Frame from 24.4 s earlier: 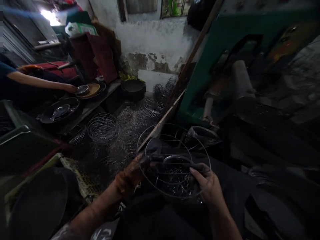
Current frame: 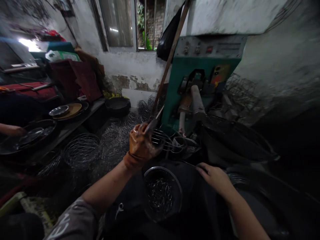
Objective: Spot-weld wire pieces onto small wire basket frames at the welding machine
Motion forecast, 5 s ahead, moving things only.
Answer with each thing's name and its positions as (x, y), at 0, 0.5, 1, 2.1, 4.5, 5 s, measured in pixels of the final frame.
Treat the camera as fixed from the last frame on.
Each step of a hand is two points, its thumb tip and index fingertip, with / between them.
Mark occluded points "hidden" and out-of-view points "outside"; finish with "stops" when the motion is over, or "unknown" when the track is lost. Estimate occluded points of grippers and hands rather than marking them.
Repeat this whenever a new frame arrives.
round wire basket frame: (164, 140) (164, 148) (167, 149) (171, 153) hidden hidden
thin wire ring: (189, 165) (175, 158) (167, 154) (171, 149) hidden hidden
left hand: (164, 141)/(158, 122) (154, 142)/(148, 135) (157, 140)/(152, 136) (153, 154)/(156, 147) unknown
right hand: (200, 167)/(196, 168) (198, 163)/(194, 164) (180, 158)/(177, 159) (187, 153)/(186, 155) unknown

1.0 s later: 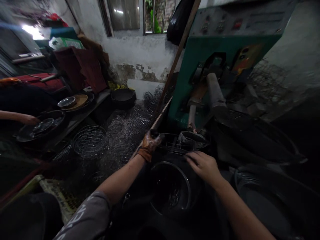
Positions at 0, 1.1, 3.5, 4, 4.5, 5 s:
round wire basket frame: (173, 144) (178, 149) hidden hidden hidden (182, 153)
thin wire ring: (173, 149) (178, 145) hidden hidden hidden (182, 148)
left hand: (163, 135)/(157, 130) (158, 149)/(161, 142) unknown
right hand: (187, 155)/(184, 155) (196, 151)/(194, 152) unknown

